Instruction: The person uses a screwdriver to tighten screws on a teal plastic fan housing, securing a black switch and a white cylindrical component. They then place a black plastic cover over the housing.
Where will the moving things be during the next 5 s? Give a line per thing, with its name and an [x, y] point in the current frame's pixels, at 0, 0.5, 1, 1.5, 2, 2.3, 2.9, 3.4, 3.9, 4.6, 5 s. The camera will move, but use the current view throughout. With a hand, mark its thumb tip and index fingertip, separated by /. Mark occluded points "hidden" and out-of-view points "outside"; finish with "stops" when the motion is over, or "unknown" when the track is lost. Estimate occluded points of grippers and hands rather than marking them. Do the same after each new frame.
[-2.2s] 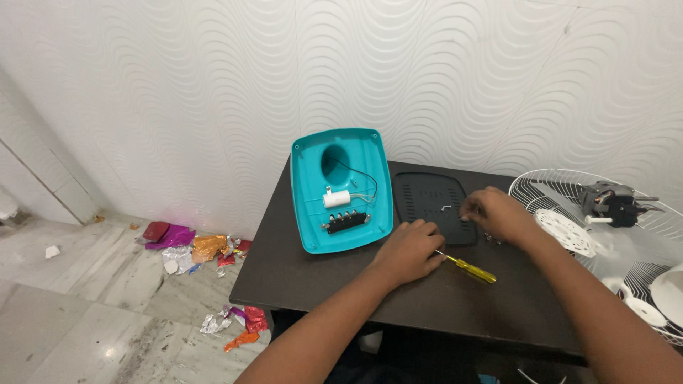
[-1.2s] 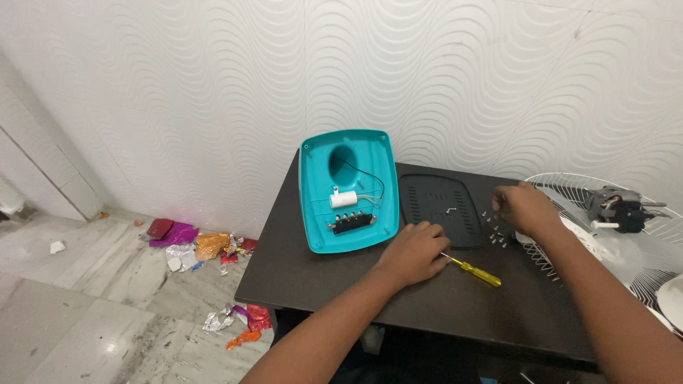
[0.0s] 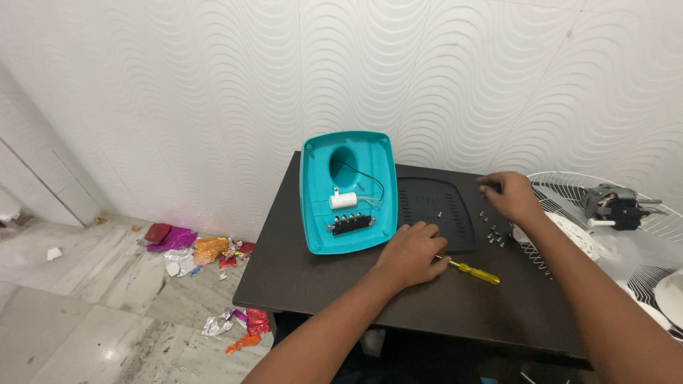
yellow screwdriver: [472, 271] [472, 271] [472, 271] [472, 271] [472, 271] [472, 271] [472, 271] [472, 271] [472, 271] [473, 269] [508, 287]
small metal screw: [479, 183] [483, 196] [478, 207] hidden hidden hidden hidden hidden hidden hidden hidden
small metal screw: [440, 214] [440, 214] [440, 214] [454, 217] [468, 220] [476, 221] [478, 216] hidden hidden hidden hidden
left hand: [447, 262]/[438, 252] [448, 261]/[440, 252] [446, 261]/[439, 251] [439, 231]/[440, 217] [440, 212]/[442, 210] [469, 219]/[471, 188] [474, 216]/[458, 189] [456, 230]/[463, 214] [450, 230]/[457, 214] [439, 228]/[451, 220] [455, 256]/[449, 248]
right hand: [482, 190]/[478, 182] [483, 199]/[483, 195] [483, 207]/[482, 202] [486, 212]/[482, 203] [477, 248]/[472, 238] [482, 226]/[477, 208] [481, 221]/[484, 214] [485, 212]/[483, 206] [488, 217]/[481, 210] [481, 281]/[481, 266] [509, 301]/[512, 287]

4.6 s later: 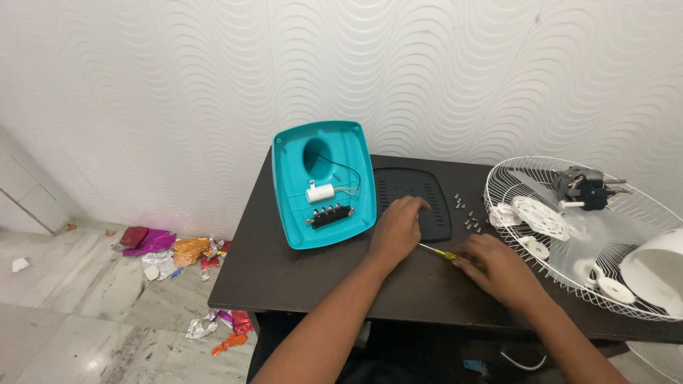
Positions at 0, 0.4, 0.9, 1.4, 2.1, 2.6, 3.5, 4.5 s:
black plastic cover: [411, 192] [414, 205] [425, 202] [450, 202] [355, 203] [337, 181] [333, 193] [341, 187]
yellow screwdriver: [448, 256] [482, 271] [453, 249] [455, 263] stops
teal plastic fan housing: [323, 185] [323, 185] [323, 185] [323, 185] [323, 185] [310, 193] [344, 126] [311, 185]
left hand: [415, 218]/[426, 209] [432, 244]/[426, 236] [435, 201]/[431, 190] [404, 152]/[395, 150] [276, 139]/[260, 125] [290, 164]/[304, 164] [333, 188]/[318, 170] [333, 187]/[322, 171]
right hand: [457, 267]/[456, 252] [484, 284]/[486, 271] [454, 255]/[460, 238] [467, 248]/[478, 221] [417, 218]/[410, 216] [405, 201]/[390, 204] [402, 210]/[401, 208] [401, 213]/[403, 206]

